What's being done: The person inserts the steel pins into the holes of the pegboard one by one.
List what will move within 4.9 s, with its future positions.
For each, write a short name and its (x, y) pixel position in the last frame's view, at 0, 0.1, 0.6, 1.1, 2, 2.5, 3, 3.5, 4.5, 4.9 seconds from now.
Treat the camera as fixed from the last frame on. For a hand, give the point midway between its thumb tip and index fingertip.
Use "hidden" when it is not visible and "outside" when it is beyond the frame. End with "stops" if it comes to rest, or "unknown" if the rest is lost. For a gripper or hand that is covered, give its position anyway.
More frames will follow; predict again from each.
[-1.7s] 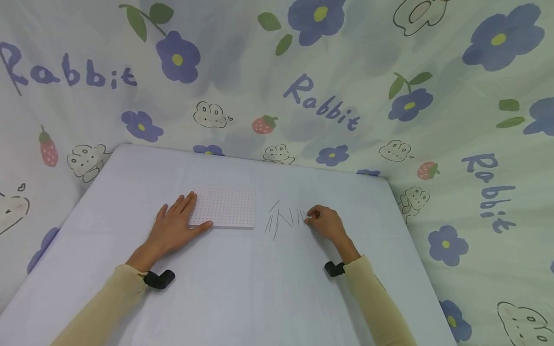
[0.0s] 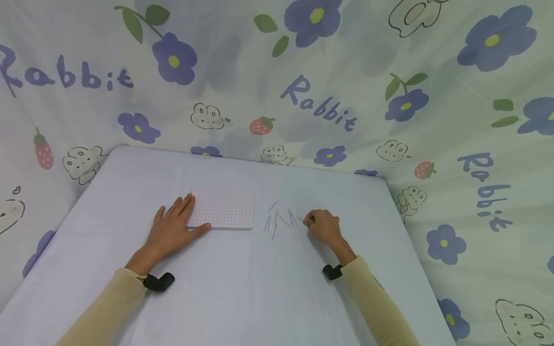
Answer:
thin steel pin: (301, 220) (301, 220) (300, 212) (279, 205) (238, 194) (218, 208) (209, 209) stops
right hand: (296, 223) (297, 223) (295, 216) (272, 212) (228, 201) (208, 205) (200, 208) (198, 207) (198, 210) (213, 208)

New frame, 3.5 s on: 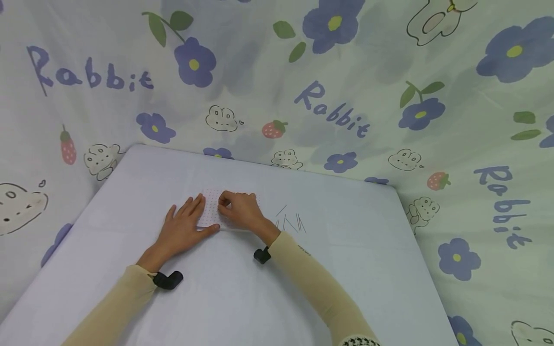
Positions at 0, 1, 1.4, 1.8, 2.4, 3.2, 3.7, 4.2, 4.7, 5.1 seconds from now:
right hand: (209, 207) (209, 210) (223, 208) (253, 210) (288, 222) (292, 225) (292, 224) (294, 224) stops

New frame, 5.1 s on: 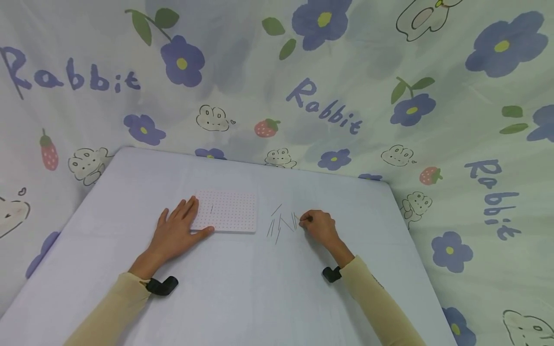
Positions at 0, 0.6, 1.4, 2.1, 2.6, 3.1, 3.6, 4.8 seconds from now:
thin steel pin: (296, 221) (297, 221) (297, 221) (298, 221) (294, 217) (284, 208) (279, 200) (260, 187)
right hand: (291, 223) (292, 224) (293, 224) (295, 224) (289, 219) (280, 211) (274, 204) (253, 191)

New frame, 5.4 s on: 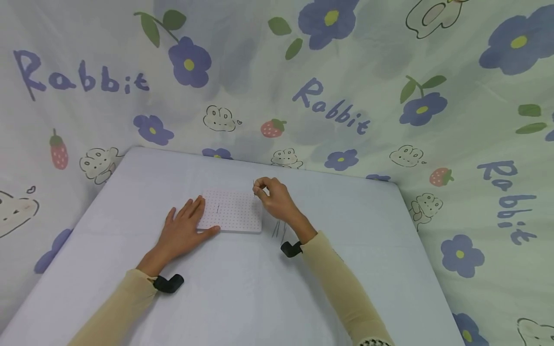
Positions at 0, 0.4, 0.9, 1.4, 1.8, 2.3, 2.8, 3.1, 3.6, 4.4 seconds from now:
thin steel pin: (255, 194) (243, 203) (235, 204) (228, 207) (223, 209) stops
right hand: (244, 191) (234, 196) (225, 198) (218, 203) (213, 207) (211, 208) (211, 208) (211, 208) (214, 206) (259, 197)

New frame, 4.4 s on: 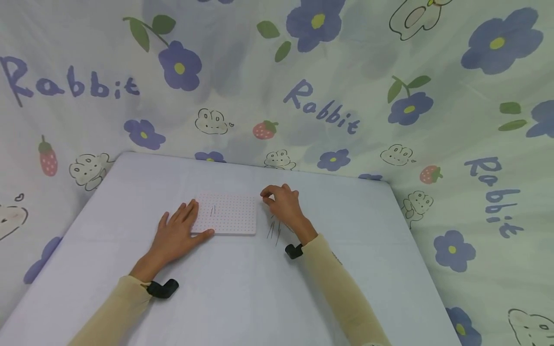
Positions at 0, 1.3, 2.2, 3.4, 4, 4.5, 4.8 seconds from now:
thin steel pin: hidden (275, 213) (274, 212) (274, 212) (257, 206) (241, 200) (229, 208)
right hand: (252, 198) (268, 211) (269, 214) (270, 213) (252, 209) (234, 207) (219, 210)

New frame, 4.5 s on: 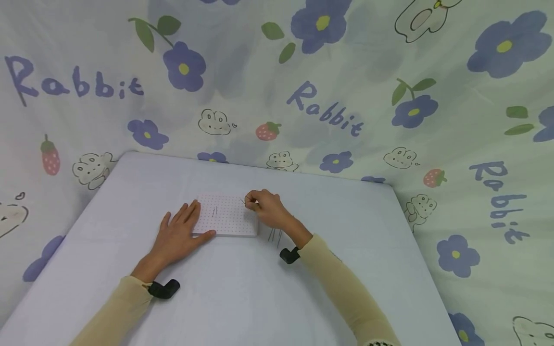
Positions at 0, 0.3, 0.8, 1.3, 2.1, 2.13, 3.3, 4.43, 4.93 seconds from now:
thin steel pin: (243, 201) (231, 209) (215, 220) stops
right hand: (237, 208) (221, 211) (206, 220) (204, 222) (205, 225) (205, 225) (270, 211) (286, 214) (289, 217)

